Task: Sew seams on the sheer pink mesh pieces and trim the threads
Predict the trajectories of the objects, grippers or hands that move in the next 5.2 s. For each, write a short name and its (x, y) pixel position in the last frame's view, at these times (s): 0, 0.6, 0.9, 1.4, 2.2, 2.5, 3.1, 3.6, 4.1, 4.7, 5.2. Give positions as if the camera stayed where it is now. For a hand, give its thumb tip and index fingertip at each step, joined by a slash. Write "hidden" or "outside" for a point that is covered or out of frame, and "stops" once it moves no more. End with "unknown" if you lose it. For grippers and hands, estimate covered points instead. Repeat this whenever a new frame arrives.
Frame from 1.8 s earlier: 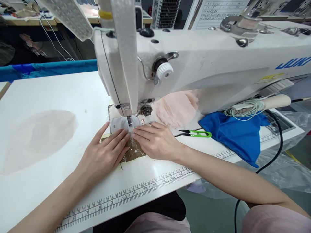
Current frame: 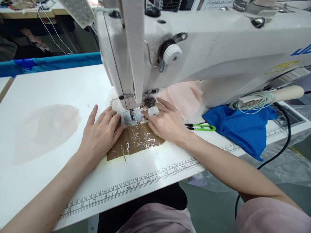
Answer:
sheer pink mesh piece: (129, 110) (124, 155) (124, 156) (121, 154) (124, 146) (124, 147) (125, 147) (124, 149) (124, 147) (125, 137) (127, 135)
left hand: (124, 124)/(121, 114) (128, 139)/(123, 140) (123, 132)/(118, 137) (118, 134)/(123, 131) (133, 139)/(126, 140) (130, 137)/(132, 136) (124, 135)/(126, 136) (125, 138)/(125, 143) (133, 144)/(126, 153) (131, 142)/(137, 134) (134, 140)/(141, 129)
right hand: (151, 116)/(143, 113) (138, 129)/(137, 128) (136, 147)/(137, 146) (133, 146)/(134, 143) (131, 141)/(135, 140) (134, 137)/(137, 139) (134, 138)/(131, 134) (132, 140)/(131, 138) (134, 141)/(136, 144) (137, 125)/(137, 130) (139, 123)/(134, 118)

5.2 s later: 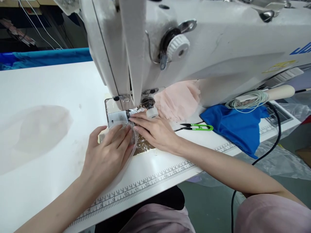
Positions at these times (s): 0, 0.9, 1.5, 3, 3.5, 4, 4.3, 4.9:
sheer pink mesh piece: (124, 138) (125, 138) (125, 136) (123, 137) (123, 132) (124, 137) (124, 133) (124, 128)
left hand: (131, 144)/(138, 132) (131, 138)/(134, 126) (132, 137)/(135, 124) (115, 135)/(119, 145) (128, 130)/(119, 141) (128, 148)/(133, 141) (127, 149)/(135, 138) (127, 141)/(135, 129)
right hand: (136, 125)/(130, 120) (143, 129)/(136, 129) (143, 129)/(137, 130) (135, 135)/(134, 134) (141, 122)/(136, 125) (141, 135)/(141, 140) (139, 136)/(139, 139) (140, 129)/(137, 132)

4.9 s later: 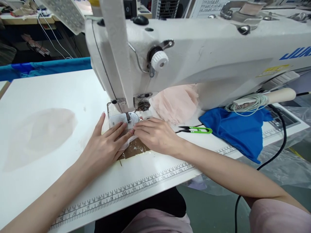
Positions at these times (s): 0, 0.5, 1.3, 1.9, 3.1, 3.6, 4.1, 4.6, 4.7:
sheer pink mesh piece: (123, 129) (121, 126) (121, 123) (122, 121) (122, 138) (128, 130) (129, 133) stops
left hand: (126, 141)/(134, 131) (124, 135)/(132, 124) (124, 136)/(131, 127) (123, 134)/(130, 126) (108, 129)/(125, 122) (114, 132)/(131, 131) (120, 138)/(131, 129) stops
right hand: (138, 131)/(136, 134) (138, 125)/(135, 129) (138, 128)/(134, 130) (139, 124)/(134, 127) (129, 141)/(126, 137) (131, 135)/(135, 133) (134, 129)/(133, 120) stops

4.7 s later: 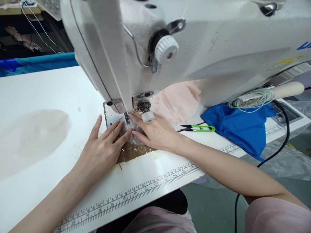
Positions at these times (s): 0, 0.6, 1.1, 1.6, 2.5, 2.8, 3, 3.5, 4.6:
sheer pink mesh piece: (128, 134) (125, 132) (127, 129) (126, 129) (126, 126) (125, 121) (125, 119) (122, 116) (111, 167)
left hand: (119, 141)/(130, 130) (118, 139)/(130, 128) (119, 140)/(128, 127) (119, 140)/(129, 127) (118, 138)/(128, 126) (118, 135)/(128, 121) (118, 132)/(126, 120) (117, 130)/(123, 117) (97, 146)/(96, 150)
right hand: (134, 130)/(131, 120) (134, 134)/(130, 125) (137, 133)/(133, 137) (138, 133)/(134, 138) (136, 134)/(132, 135) (134, 134)/(129, 132) (133, 133)/(129, 129) (133, 130)/(131, 124) (126, 156)/(128, 152)

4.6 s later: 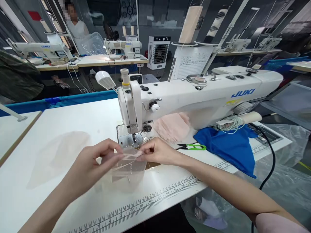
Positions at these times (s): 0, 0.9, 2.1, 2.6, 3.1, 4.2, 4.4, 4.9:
sheer pink mesh piece: (127, 170) (92, 206) hidden hidden hidden hidden hidden hidden
sheer pink mesh piece: hidden hidden hidden hidden (178, 126) (196, 133) (208, 185) (155, 195)
left hand: (122, 152)/(119, 156) (92, 184)/(91, 189) unknown
right hand: (137, 164)/(138, 162) (104, 178)/(99, 180) (116, 161)/(105, 163) (180, 128)/(171, 126) (185, 123)/(171, 116) (190, 148)/(204, 150) (186, 170)/(205, 164) (141, 161)/(157, 171)

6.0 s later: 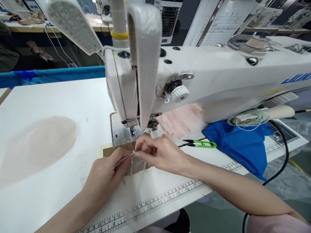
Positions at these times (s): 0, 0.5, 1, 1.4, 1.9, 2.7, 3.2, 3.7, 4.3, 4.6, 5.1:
sheer pink mesh piece: (136, 173) (135, 174) (135, 178) (139, 165) (140, 161) (139, 159) (140, 157) (141, 157) (140, 155) (140, 156) (139, 150)
left hand: (128, 157)/(131, 159) (129, 158)/(129, 158) (134, 161)/(133, 166) (129, 155)/(132, 146) (132, 155)/(140, 148) (131, 154)/(138, 144) (134, 152)/(139, 139) (134, 152)/(140, 139) (134, 150)/(138, 137) (132, 153)/(134, 140) (129, 159)/(127, 160)
right hand: (137, 153)/(138, 153) (136, 155)/(135, 158) (138, 159)/(139, 162) (136, 143)/(135, 146) (139, 139)/(136, 136) (141, 146)/(138, 141) (144, 142)/(142, 144) (145, 142)/(141, 142) (144, 140)/(141, 139) (144, 140)/(139, 137) (152, 151)/(154, 158)

